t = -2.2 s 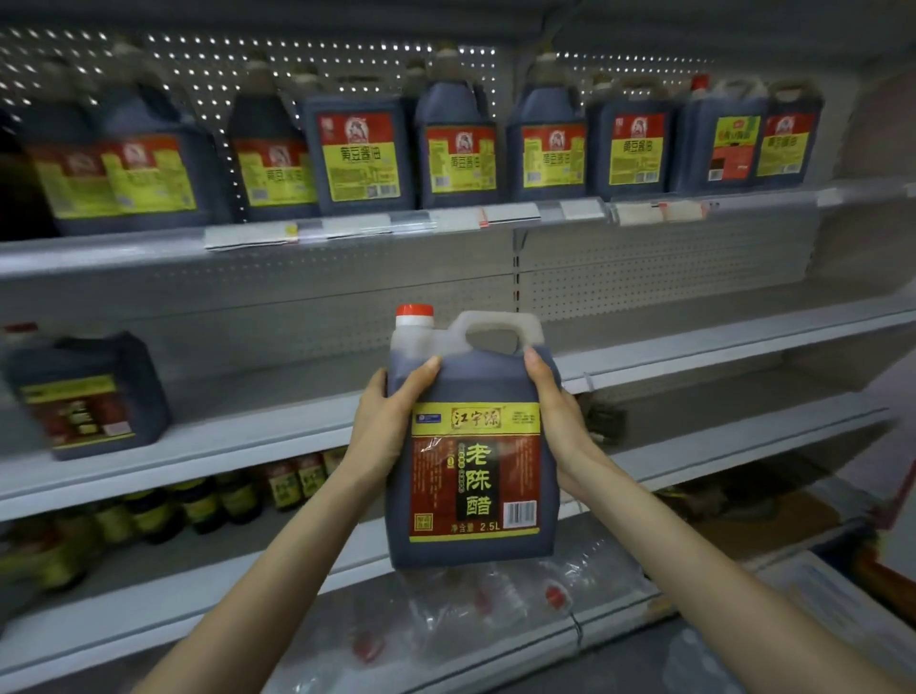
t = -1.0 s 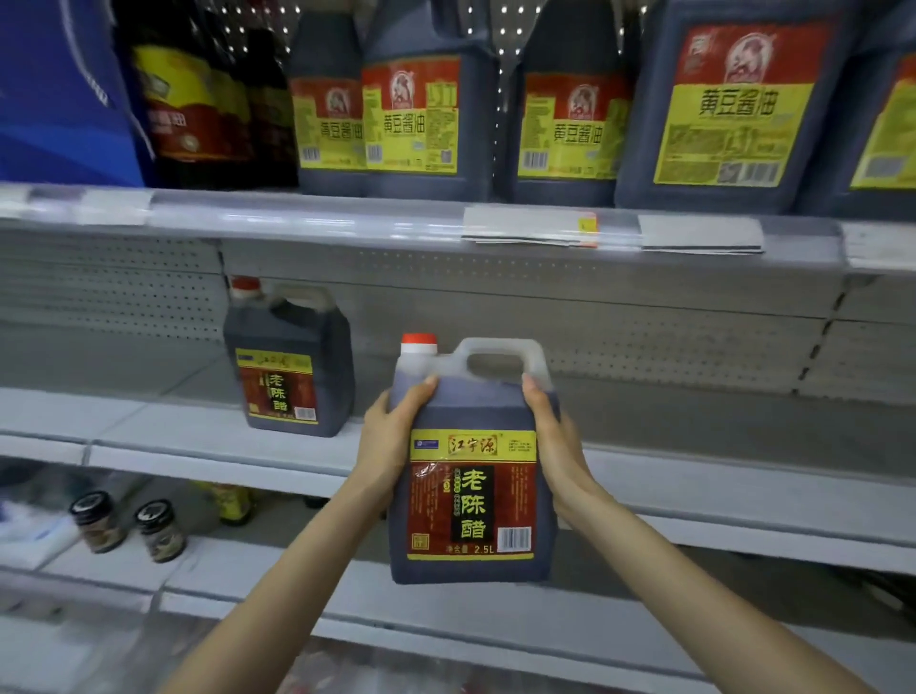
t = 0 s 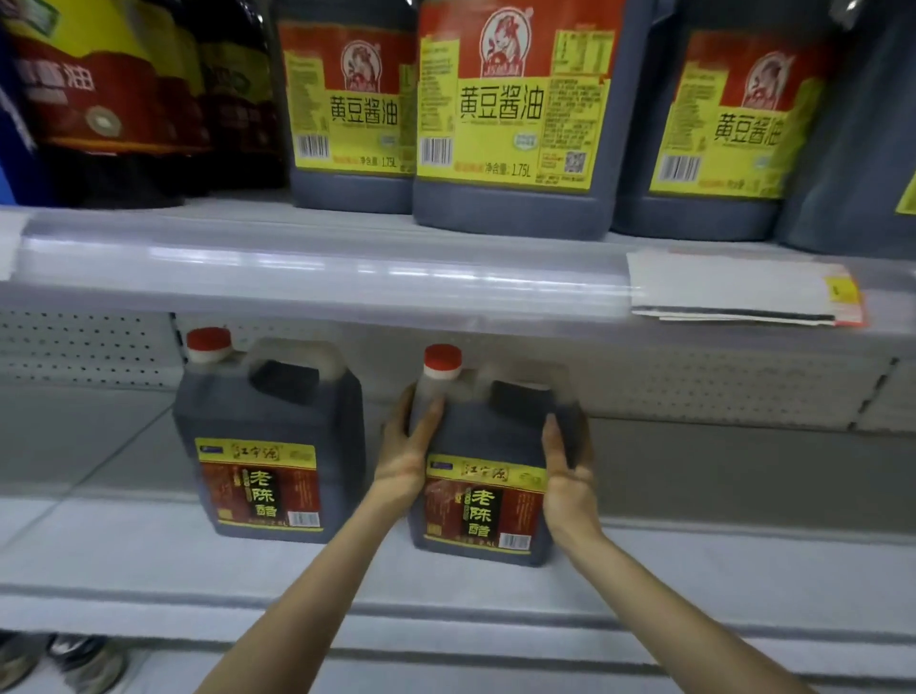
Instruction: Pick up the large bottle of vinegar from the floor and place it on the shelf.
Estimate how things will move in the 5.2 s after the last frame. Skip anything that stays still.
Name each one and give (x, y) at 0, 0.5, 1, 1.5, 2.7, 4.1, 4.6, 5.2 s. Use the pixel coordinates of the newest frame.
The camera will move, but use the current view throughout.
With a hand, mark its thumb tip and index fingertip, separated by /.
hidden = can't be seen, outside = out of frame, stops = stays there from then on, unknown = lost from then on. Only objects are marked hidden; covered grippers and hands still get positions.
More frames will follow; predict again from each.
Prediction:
large red-capped aged vinegar jug: (490, 462) (486, 450) (480, 452) (463, 465) hidden hidden hidden hidden
left hand: (434, 398)/(423, 378) (432, 388)/(424, 378) (437, 396)/(405, 360) (583, 481)/(562, 411) outside unknown
right hand: (543, 418)/(542, 424) (538, 413)/(553, 393) (541, 412)/(552, 406) (800, 638)/(828, 523) unknown

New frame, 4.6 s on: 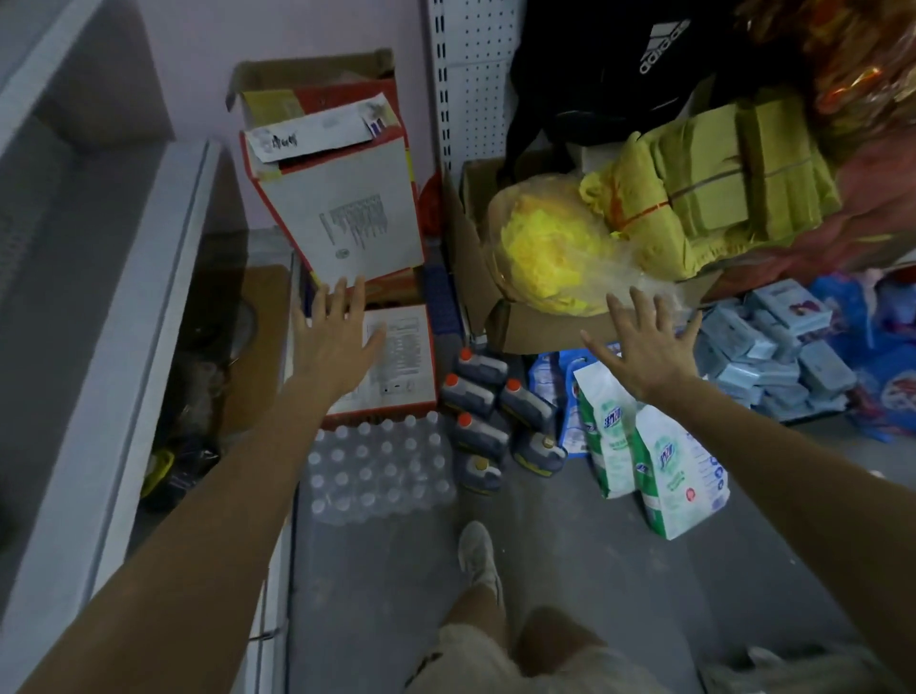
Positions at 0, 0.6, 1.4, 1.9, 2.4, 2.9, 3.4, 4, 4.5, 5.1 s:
small gold-capped rice vinegar bottle: (479, 474) (479, 474) (479, 474) (476, 471) (485, 445) (467, 348) (422, 191) outside outside outside
left hand: (382, 322)/(355, 275) (413, 378)/(389, 354) (465, 472)/(450, 459) (470, 467)/(449, 454) (482, 458)/(460, 420) (465, 382)/(445, 355) (409, 229)/(376, 201) outside/(122, 9) outside unknown
right hand: (585, 336)/(611, 291) (516, 383)/(538, 377) (490, 475)/(500, 465) (479, 475)/(486, 467) (477, 441)/(490, 436) (446, 325)/(463, 316) (405, 50)/(418, 80) outside outside outside

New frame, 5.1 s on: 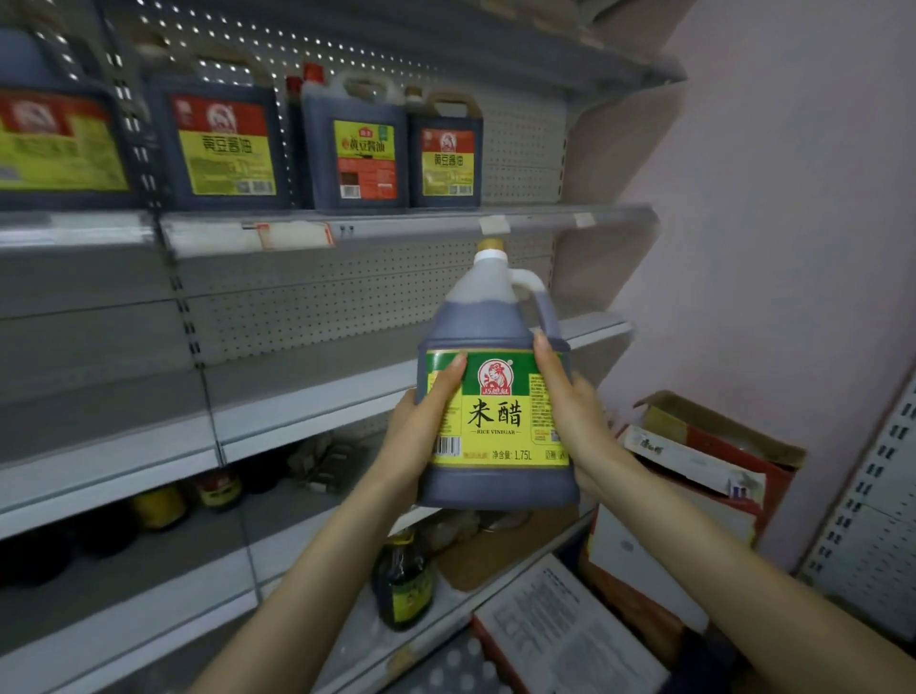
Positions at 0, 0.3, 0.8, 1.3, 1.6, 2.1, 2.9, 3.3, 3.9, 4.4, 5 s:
small gold-capped rice vinegar bottle: (495, 389) (423, 436) (84, 514) outside outside outside outside outside outside outside outside
left hand: (469, 363)/(484, 387) (386, 409)/(406, 434) outside/(62, 510) outside outside outside outside outside outside outside outside
right hand: (532, 338)/(515, 369) (459, 378)/(439, 414) (118, 430)/(150, 467) outside outside outside outside outside outside outside outside

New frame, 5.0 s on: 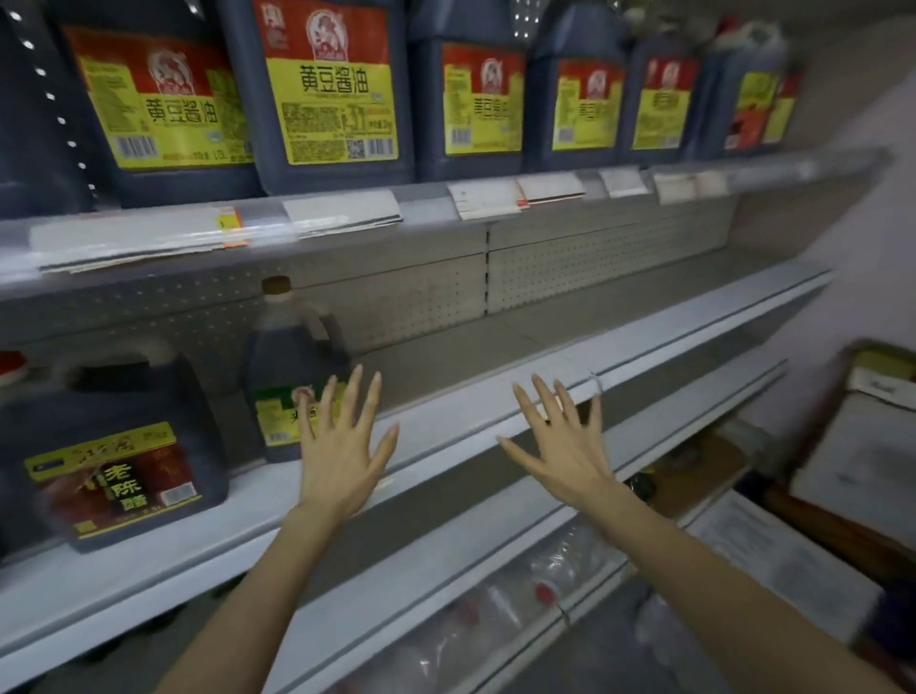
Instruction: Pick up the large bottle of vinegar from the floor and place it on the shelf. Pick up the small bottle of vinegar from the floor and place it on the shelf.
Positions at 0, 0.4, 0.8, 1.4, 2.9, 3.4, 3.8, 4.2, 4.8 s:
left hand: (395, 418)/(373, 384) (562, 447)/(526, 407) (702, 421)/(660, 378) (880, 363)/(869, 306) outside outside outside outside outside
right hand: (506, 439)/(517, 382) (796, 510)/(796, 435) outside outside outside outside outside outside outside

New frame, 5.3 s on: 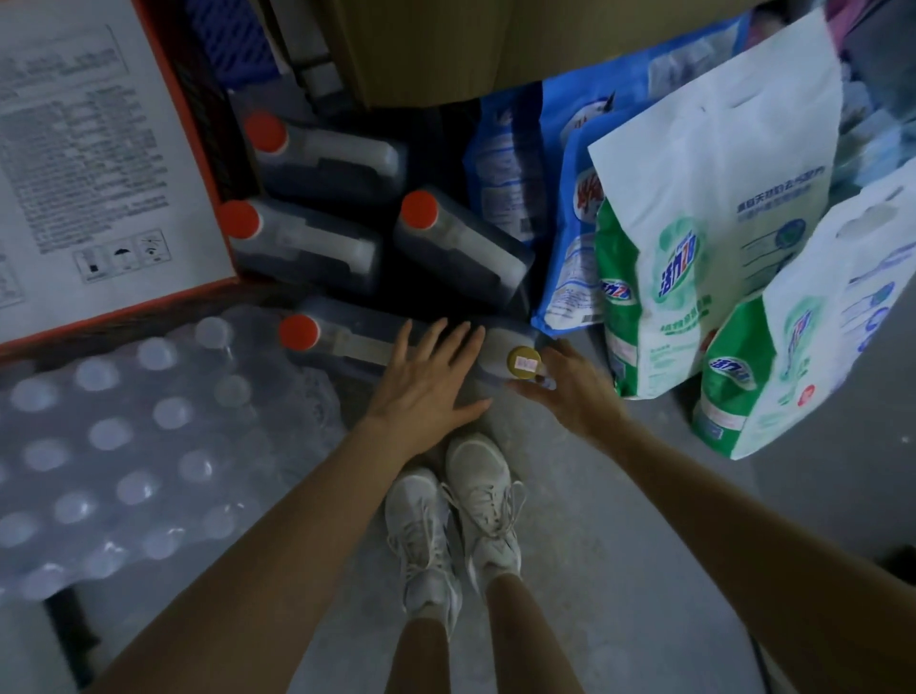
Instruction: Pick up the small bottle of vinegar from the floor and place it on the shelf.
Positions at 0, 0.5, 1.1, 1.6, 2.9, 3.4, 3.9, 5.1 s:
small gold-capped rice vinegar bottle with cap sticker: (511, 358) (506, 358) (454, 203) hidden hidden hidden hidden hidden
left hand: (492, 391)/(480, 316) (479, 400)/(471, 304) (401, 368)/(342, 78) unknown
right hand: (508, 385)/(532, 364) (487, 377)/(523, 365) unknown

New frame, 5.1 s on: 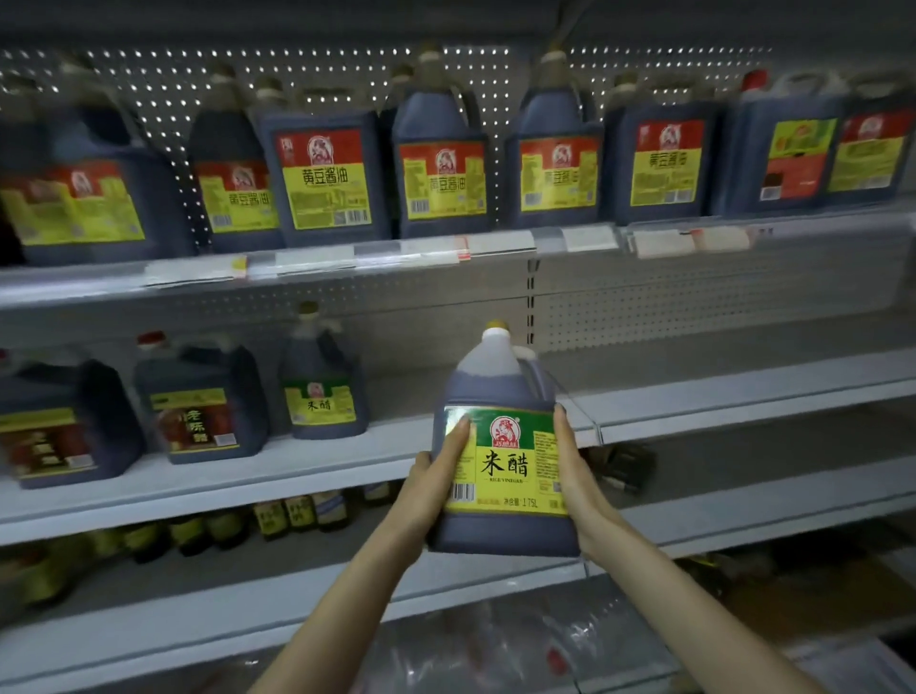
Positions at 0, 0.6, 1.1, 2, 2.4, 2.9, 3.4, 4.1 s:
small gold-capped rice vinegar bottle with cap sticker: (502, 451) (448, 394) (431, 386) (417, 378) (416, 383) (419, 379) stops
left hand: (473, 424)/(468, 448) (409, 368)/(437, 386) (393, 359)/(402, 385) (374, 369)/(387, 378) (374, 375)/(386, 380) (376, 382)/(372, 379) (465, 337)/(447, 303) (683, 397)/(670, 344)
right hand: (550, 411)/(507, 450) (479, 356)/(457, 385) (456, 360)/(452, 382) (439, 353)/(447, 357) (437, 361)/(444, 356) (438, 365)/(441, 370) (518, 374)/(542, 359) (851, 471)/outside

